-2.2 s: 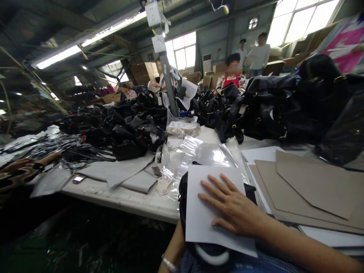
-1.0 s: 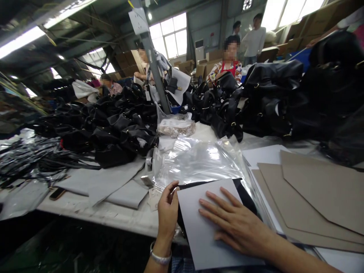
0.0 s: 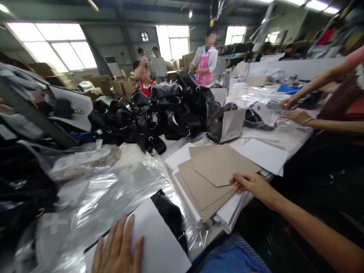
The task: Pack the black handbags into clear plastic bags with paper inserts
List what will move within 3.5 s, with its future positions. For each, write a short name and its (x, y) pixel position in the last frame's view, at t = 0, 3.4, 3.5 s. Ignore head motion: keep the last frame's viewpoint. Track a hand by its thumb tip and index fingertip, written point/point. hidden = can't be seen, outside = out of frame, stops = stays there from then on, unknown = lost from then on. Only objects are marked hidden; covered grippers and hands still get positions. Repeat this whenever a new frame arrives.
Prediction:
black handbag: (156, 231) (136, 250) (134, 254)
brown cardboard insert: (215, 163) (154, 265) (153, 270)
right hand: (231, 173)/(228, 182) (124, 231)/(120, 204) (125, 235)/(120, 206)

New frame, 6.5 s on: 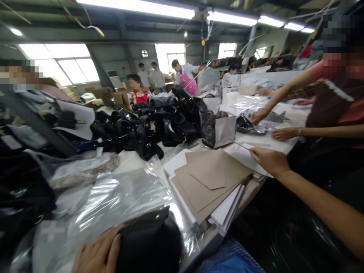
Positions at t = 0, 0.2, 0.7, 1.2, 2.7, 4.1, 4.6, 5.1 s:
black handbag: (147, 244) (144, 263) outside outside (131, 222) (116, 233) (114, 234) (111, 235)
brown cardboard insert: hidden hidden hidden hidden (132, 211) (111, 224) (108, 226) (105, 227)
white paper sheet: (247, 152) (194, 156) (139, 256) outside hidden hidden hidden hidden
clear plastic bag: (114, 205) (114, 205) (114, 205) (114, 205) (114, 205) (132, 191) (136, 193) (129, 191)
left hand: (117, 241)/(124, 226) (119, 237)/(125, 225) (70, 246)/(88, 218) (119, 249)/(99, 226) (84, 246)/(90, 235) (114, 199)/(118, 194) (133, 199)/(129, 190) (100, 221)/(109, 209)
right hand: (253, 153)/(253, 152) (210, 177)/(206, 170) outside (145, 272)/(128, 248) (141, 208)/(142, 202) (123, 218)/(124, 225) unknown

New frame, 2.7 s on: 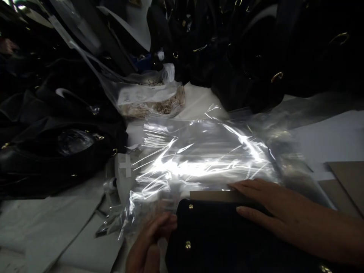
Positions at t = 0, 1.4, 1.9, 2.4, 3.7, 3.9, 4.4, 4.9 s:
black handbag: (233, 239) outside outside outside outside outside outside (225, 270)
brown cardboard insert: (216, 196) (206, 237) (203, 239) (199, 241) (207, 257) (203, 257) (203, 253) (208, 248)
clear plastic bag: (205, 159) (220, 167) (216, 165) (220, 169) (224, 175) (223, 171) (212, 176) (207, 170)
left hand: (164, 232)/(168, 212) (191, 166)/(193, 158) (213, 173)/(204, 154) (173, 187)/(184, 178) (174, 183)/(179, 177) (171, 176)/(173, 177) (133, 149)/(149, 137) (208, 173)/(217, 166)
right hand: (242, 211)/(230, 186) (247, 267)/(227, 246) unknown

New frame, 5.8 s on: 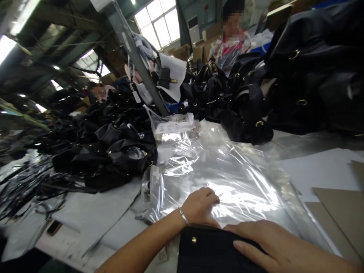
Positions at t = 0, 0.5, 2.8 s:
clear plastic bag: (219, 182) (215, 184) (207, 157)
left hand: (225, 230)/(219, 203) (211, 198)/(214, 202) (247, 196)/(245, 189)
right hand: (236, 244)/(222, 235) (229, 238)/(221, 236) (239, 226)/(238, 211)

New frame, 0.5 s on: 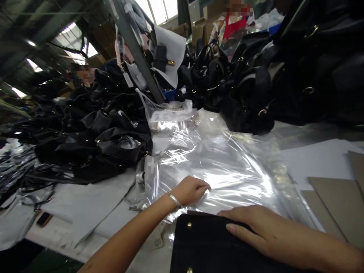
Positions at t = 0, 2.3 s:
clear plastic bag: (213, 174) (208, 147)
left hand: (209, 189)/(212, 192) (247, 187)/(244, 179)
right hand: (229, 228)/(219, 226) (238, 216)/(237, 201)

